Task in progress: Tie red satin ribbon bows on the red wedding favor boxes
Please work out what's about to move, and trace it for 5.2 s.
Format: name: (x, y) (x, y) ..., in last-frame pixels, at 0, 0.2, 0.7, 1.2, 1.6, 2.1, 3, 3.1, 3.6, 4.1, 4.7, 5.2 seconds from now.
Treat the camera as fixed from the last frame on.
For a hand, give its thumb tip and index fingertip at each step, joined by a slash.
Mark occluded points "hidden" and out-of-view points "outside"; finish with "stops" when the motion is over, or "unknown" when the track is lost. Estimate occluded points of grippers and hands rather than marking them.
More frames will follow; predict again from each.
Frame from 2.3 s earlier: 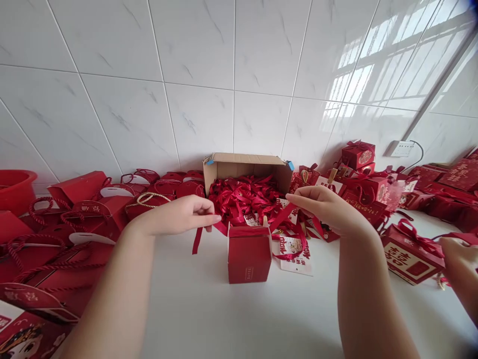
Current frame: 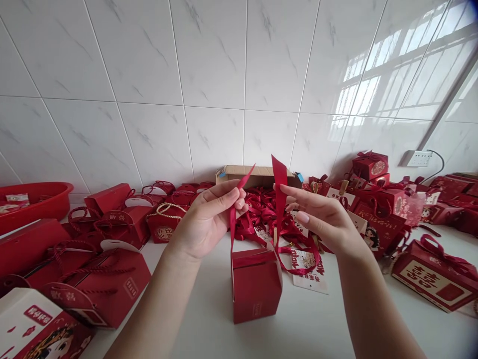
small red wedding favor box: (256, 285) (256, 286) (256, 284) (257, 285) (257, 284) (257, 285) (258, 302) (259, 302) (254, 281) stops
red satin ribbon: (254, 259) (254, 260) (255, 258) (257, 258) (258, 257) (258, 258) (257, 266) (257, 266) (255, 254) (259, 231) (261, 230) (252, 237)
left hand: (243, 193)/(244, 185) (246, 194)/(247, 186) (236, 184)/(232, 184) (229, 181)/(222, 183) (231, 180)/(221, 184) (231, 180)/(223, 184) (214, 176)/(207, 176) (215, 177)/(206, 177) (222, 177)/(212, 178) (264, 203)/(250, 199) (262, 216)/(259, 209) (249, 215)/(249, 214)
right hand: (294, 216)/(283, 188) (295, 207)/(286, 191) (296, 199)/(296, 181) (301, 191)/(299, 197) (300, 191)/(297, 197) (298, 192)/(297, 196) (308, 187)/(306, 190) (308, 187)/(307, 190) (304, 189)/(301, 192) (274, 207)/(274, 206) (271, 210)/(262, 209) (268, 226)/(253, 231)

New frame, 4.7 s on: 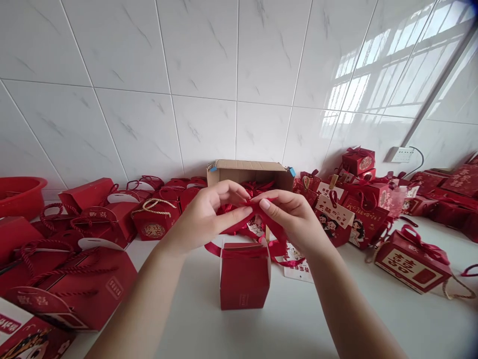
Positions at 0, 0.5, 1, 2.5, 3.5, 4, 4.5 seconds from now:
red satin ribbon: (250, 224) (242, 231) (243, 232) (249, 250) stops
left hand: (252, 209)/(249, 203) (239, 209)/(239, 208) unknown
right hand: (261, 203)/(252, 203) (258, 220)/(243, 225) (257, 216)/(241, 215) (308, 267)/(316, 281) (314, 273)/(323, 287) (320, 274)/(329, 288) (325, 273)/(335, 289)

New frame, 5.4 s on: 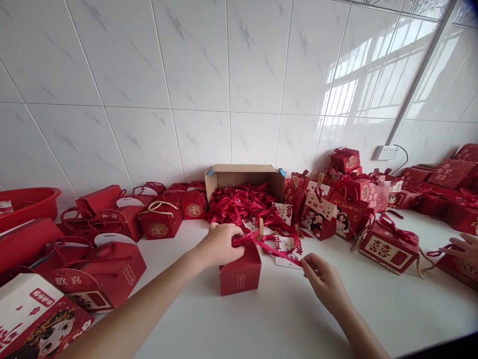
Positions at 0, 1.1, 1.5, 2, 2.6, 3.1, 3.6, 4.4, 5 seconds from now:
small red wedding favor box: (240, 268) (239, 267) (239, 267) (235, 266) (236, 264) (232, 267) (226, 292) (232, 295) (236, 289)
red satin ribbon: (252, 238) (242, 240) (241, 240) (237, 240) (235, 245) (232, 248) (232, 243) (232, 271) (239, 266)
left hand: (242, 247)/(241, 248) (206, 254)/(206, 274) (175, 245)/(177, 245) (164, 237)/(163, 239) (158, 232)/(150, 236) (153, 218)/(142, 226) (226, 165)/(228, 171) (205, 190)/(195, 202) (221, 257)/(205, 267)
right hand: (300, 259)/(304, 271) (300, 257)/(301, 264) (302, 254)/(303, 259) (309, 245)/(313, 253) (316, 254)/(323, 265) (324, 243)/(325, 250) (249, 164)/(253, 154) (282, 185)/(280, 176) (256, 264)/(260, 261)

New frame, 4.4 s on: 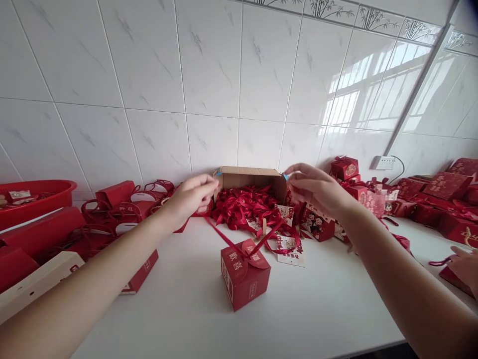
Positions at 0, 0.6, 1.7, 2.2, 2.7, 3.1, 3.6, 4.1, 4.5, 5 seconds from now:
left hand: (223, 187)/(214, 196) (231, 247)/(216, 256) (228, 263)/(214, 270) (239, 253)/(236, 239) (242, 244)/(236, 254) (230, 248)/(224, 250) (231, 260)/(224, 269) (238, 251)/(229, 266) (257, 233)/(264, 234) (240, 246)/(238, 251)
right hand: (289, 185)/(287, 178) (262, 256)/(265, 254) (260, 262)/(272, 267) (270, 251)/(265, 257) (255, 253)/(256, 254) (250, 254)/(249, 262) (249, 260)/(249, 273) (245, 257)/(245, 267) (240, 264)/(253, 274) (242, 251)/(252, 266)

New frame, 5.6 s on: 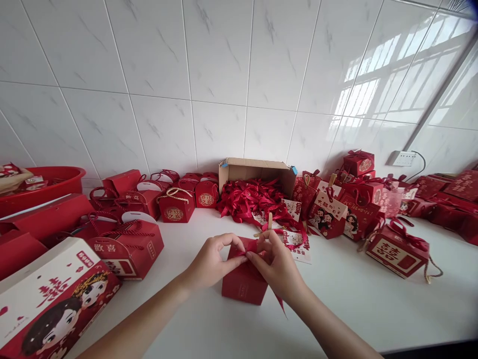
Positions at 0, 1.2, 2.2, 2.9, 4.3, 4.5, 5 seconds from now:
red satin ribbon: (249, 255) (249, 248) (244, 258) (235, 266) (234, 270) stops
left hand: (247, 254)/(244, 255) (244, 242)/(244, 239) (240, 247)/(244, 249) (235, 248)/(242, 249) (241, 242)/(232, 254) (238, 259)/(227, 258) (236, 254)/(233, 249)
right hand: (250, 253)/(260, 248) (248, 245)/(248, 262) (257, 265)/(259, 264) (254, 267)/(233, 266) (252, 270)/(229, 274) stops

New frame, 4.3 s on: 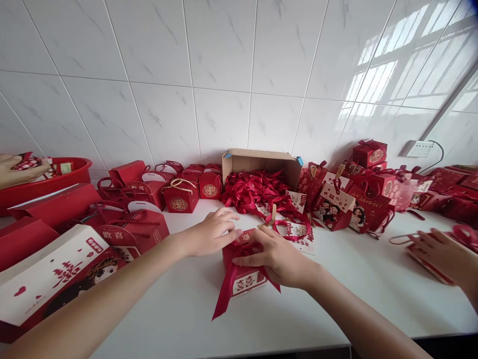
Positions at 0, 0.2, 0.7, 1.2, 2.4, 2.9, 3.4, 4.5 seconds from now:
red satin ribbon: (236, 258) (236, 258) (237, 259) (237, 258) (237, 256) (238, 256) (239, 256) (246, 247)
left hand: (243, 232)/(234, 243) (240, 248)/(229, 247) (238, 243)/(236, 239) (234, 248)/(234, 240) (233, 250)/(230, 240) (234, 250)/(230, 244) (242, 247)/(231, 248) (250, 244)/(242, 245)
right hand: (254, 259)/(232, 262) (256, 260)/(233, 264) (257, 260)/(234, 263) (256, 262)/(233, 264) (256, 261)/(232, 263) (255, 260)/(233, 263) (257, 260)/(234, 264) (263, 231)/(269, 223)

